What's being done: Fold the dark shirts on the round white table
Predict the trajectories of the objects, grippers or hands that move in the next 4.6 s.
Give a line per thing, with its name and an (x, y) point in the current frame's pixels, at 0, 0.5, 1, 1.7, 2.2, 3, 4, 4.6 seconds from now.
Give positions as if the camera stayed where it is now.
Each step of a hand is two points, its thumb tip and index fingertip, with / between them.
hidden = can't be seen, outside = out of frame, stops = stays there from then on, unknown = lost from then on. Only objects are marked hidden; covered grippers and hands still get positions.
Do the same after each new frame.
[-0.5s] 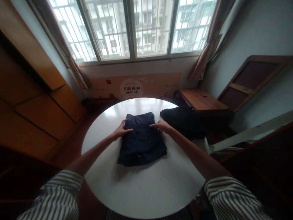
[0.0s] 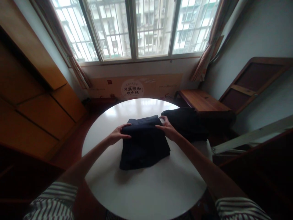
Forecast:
dark navy folded shirt: (144, 142) (142, 130) (140, 108) (144, 154) (146, 155) (144, 147) (142, 140) (142, 142)
left hand: (131, 138)/(132, 125) (126, 126)/(123, 126) (128, 120)/(130, 116) (136, 140)/(136, 138) (137, 147)/(135, 139) (145, 126)/(147, 124) (140, 123)/(140, 126) (141, 123)/(139, 127)
right hand: (154, 125)/(157, 116) (162, 122)/(159, 109) (162, 113)/(159, 109) (149, 147)/(145, 137) (148, 143)/(147, 132) (153, 143)/(159, 150) (136, 166)/(134, 149) (133, 147)/(133, 134)

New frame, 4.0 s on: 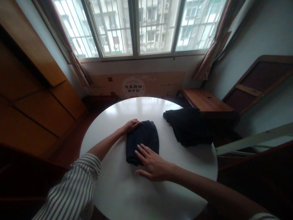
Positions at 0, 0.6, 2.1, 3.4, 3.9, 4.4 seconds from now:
dark navy folded shirt: (142, 141) (143, 144) (142, 142) (147, 146) (185, 123) (193, 122)
left hand: (141, 123)/(141, 127) (141, 123)/(140, 127) (150, 128)/(156, 124) (148, 126)/(146, 121) (195, 153)/(197, 133) (210, 151)/(208, 132)
right hand: (136, 170)/(135, 152) (133, 149)/(133, 135) (152, 120)/(147, 125) unknown

